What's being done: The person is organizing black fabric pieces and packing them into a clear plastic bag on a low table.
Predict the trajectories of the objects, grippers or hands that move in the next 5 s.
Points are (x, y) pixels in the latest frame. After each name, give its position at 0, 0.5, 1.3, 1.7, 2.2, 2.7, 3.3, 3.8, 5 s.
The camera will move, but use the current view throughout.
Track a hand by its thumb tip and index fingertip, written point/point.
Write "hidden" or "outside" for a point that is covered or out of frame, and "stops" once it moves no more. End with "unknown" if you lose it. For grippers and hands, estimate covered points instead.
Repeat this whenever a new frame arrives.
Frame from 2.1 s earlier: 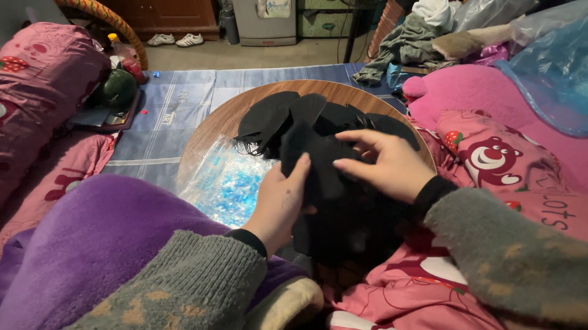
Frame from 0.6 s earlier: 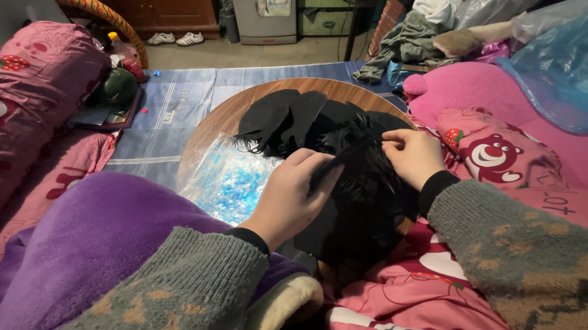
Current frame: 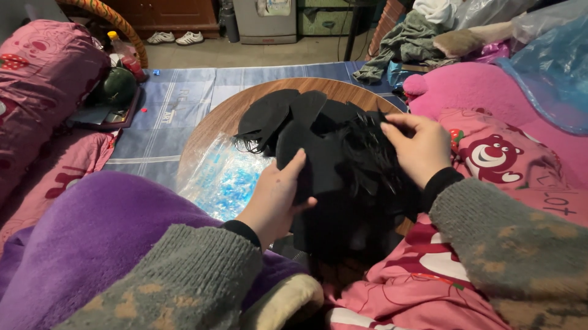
stack of black fabric masks: (311, 167) (303, 165) (309, 168) (322, 167) (327, 158) (327, 159) (327, 159) (327, 160) (320, 157)
black fabric mask: (386, 151) (333, 140) (342, 146) (335, 161) hidden hidden hidden hidden hidden
left hand: (309, 146)/(313, 159) (308, 134)/(319, 159) (298, 127)/(323, 158) (321, 143)/(328, 160) (331, 170)/(329, 159) (331, 172)/(329, 160) (330, 170)/(328, 158) (328, 170)/(327, 157) (323, 154)/(326, 171)
right hand: (386, 130)/(384, 119) (330, 170)/(323, 166) (360, 124)/(362, 116) (341, 142)/(343, 132) (317, 143)/(334, 126) (315, 147)/(332, 130) (317, 148)/(332, 129) (317, 148)/(332, 128) (331, 142)/(329, 123)

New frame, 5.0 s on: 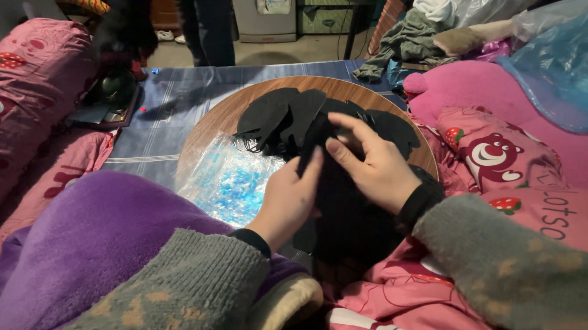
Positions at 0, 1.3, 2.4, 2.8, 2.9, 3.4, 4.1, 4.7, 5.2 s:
stack of black fabric masks: (319, 156) (325, 172) (300, 157) (302, 160) (304, 161) (323, 166) (325, 175) (332, 175) (332, 177)
black fabric mask: hidden (385, 161) (318, 146) (313, 151) (313, 153) hidden hidden hidden hidden
left hand: (322, 153)/(325, 170) (316, 144)/(327, 173) (273, 121)/(314, 146) (307, 142)/(322, 158) (312, 146)/(324, 158) (343, 163)/(341, 173) (339, 164)/(336, 188) (327, 159)/(335, 190) (330, 159)/(344, 182)
right hand: (330, 141)/(328, 121) (385, 140)/(388, 128) (320, 173)/(311, 173) (323, 182)/(317, 180) (323, 183)/(317, 176) (336, 143)/(334, 118) (325, 156)/(315, 134) (534, 46)/(544, 44) (500, 63)/(502, 64)

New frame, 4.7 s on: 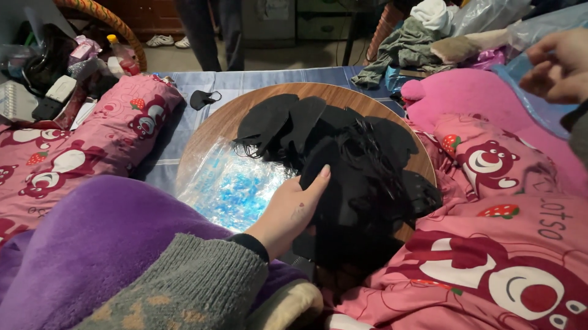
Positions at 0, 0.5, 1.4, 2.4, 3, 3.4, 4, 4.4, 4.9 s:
stack of black fabric masks: (333, 182) (333, 183) (329, 163) (329, 165) (330, 163) (332, 163) stops
left hand: (328, 165)/(335, 196) (331, 165)/(345, 188) (339, 176)/(338, 187) (331, 177)/(331, 188) (339, 177)/(335, 193) (342, 172)/(340, 190) (344, 170)/(341, 187) (344, 175)/(341, 188) (341, 177)/(338, 184)
right hand: (529, 56)/(539, 53) (496, 72)/(498, 73) (313, 151)/(328, 127) (316, 156)/(328, 127) (317, 156)/(328, 129) (324, 150)/(333, 127) (328, 149)/(337, 127) stops

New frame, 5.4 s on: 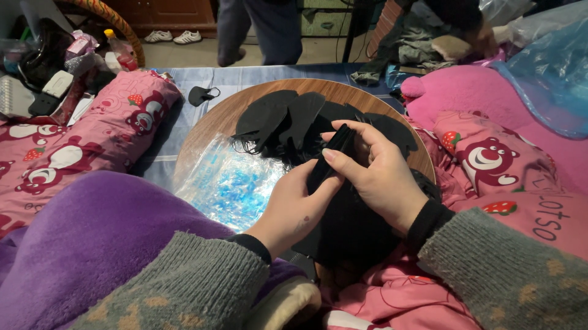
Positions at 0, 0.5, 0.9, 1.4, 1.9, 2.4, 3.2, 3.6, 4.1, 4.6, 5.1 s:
stack of black fabric masks: (333, 159) (328, 162) (328, 170) (330, 174) (327, 173) (320, 175) (295, 165) (304, 166) (320, 174) (325, 169) (323, 175)
black fabric mask: hidden hidden hidden (383, 166) (388, 147) (390, 138) (325, 139) (337, 154) (333, 167) hidden hidden
left hand: (339, 175)/(338, 181) (333, 174)/(335, 191) (321, 157)/(330, 180) (328, 158)/(331, 182) (323, 153)/(329, 178) (318, 149)/(324, 175) (298, 135)/(316, 161) (316, 142)/(325, 163) (291, 125)/(332, 153) (335, 158)/(340, 172) (333, 182)/(330, 192)
right hand: (326, 152)/(332, 124) (326, 150)/(329, 123) (382, 141)/(393, 133) (379, 146)/(380, 138) (394, 139)/(391, 126) (387, 125)/(393, 115) (334, 170)/(317, 166) (349, 133)/(354, 122) (341, 141)/(342, 131) (334, 145)/(339, 125) (314, 165)/(313, 125)

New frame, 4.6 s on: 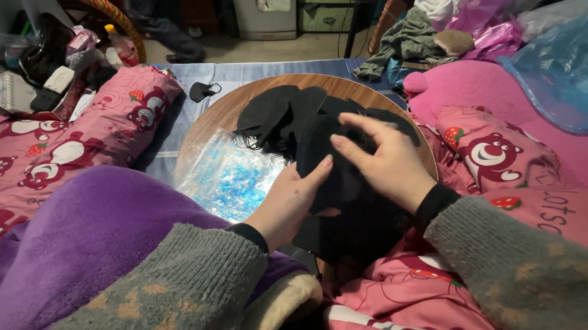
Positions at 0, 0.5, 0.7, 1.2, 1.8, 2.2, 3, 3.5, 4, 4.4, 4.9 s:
stack of black fabric masks: (326, 165) (324, 171) (323, 170) (331, 164) (330, 161) (329, 160) (328, 160) (326, 170) (321, 170) (321, 169) (304, 165)
black fabric mask: hidden hidden hidden hidden hidden hidden hidden hidden hidden (390, 165) (329, 141)
left hand: (337, 153)/(342, 167) (335, 177)/(332, 188) (338, 169)/(329, 169) (332, 180)/(329, 180) (330, 179)/(327, 177) (330, 177)/(328, 170) (332, 173)/(328, 171) (327, 145)/(344, 173) (315, 140)/(329, 167) (315, 140)/(328, 167) (296, 128)/(323, 155)
right hand: (335, 140)/(340, 120) (315, 160)/(315, 119) (317, 157)/(315, 132) (322, 155)/(341, 114) (324, 158)/(340, 112) (325, 161)/(339, 111) (326, 161)/(338, 112) (361, 127)/(360, 119) (392, 148)/(391, 128) (386, 142)/(387, 130) (328, 165)/(316, 161)

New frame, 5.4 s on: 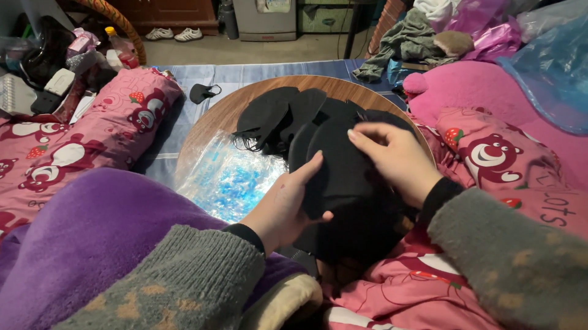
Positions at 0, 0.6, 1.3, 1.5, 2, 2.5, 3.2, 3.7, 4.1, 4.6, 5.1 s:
stack of black fabric masks: (314, 170) (313, 172) (333, 172) (329, 176) (329, 178) (319, 163) (315, 162) (313, 164) (317, 166) (320, 167) (302, 166)
black fabric mask: (338, 158) (355, 144) (338, 170) hidden hidden hidden hidden hidden hidden hidden hidden
black fabric mask: hidden hidden hidden hidden hidden hidden hidden hidden (389, 166) (385, 146) (335, 143)
left hand: (328, 146)/(333, 168) (321, 138)/(337, 166) (342, 158)/(348, 169) (347, 161)/(350, 175) (351, 170)/(343, 187) (312, 136)/(329, 162) (301, 134)/(322, 157) (301, 135)/(318, 158) (310, 139)/(328, 163) (312, 143)/(327, 168) (318, 145)/(327, 167)
right hand: (352, 133)/(354, 126) (363, 116)/(369, 112) (337, 140)/(340, 125) (334, 141)/(329, 126) (324, 153)/(314, 133) (345, 161)/(343, 134) (369, 137)/(362, 138) (373, 131)/(380, 130) (384, 154)/(385, 133) (383, 124)/(382, 114) (328, 170)/(324, 160)

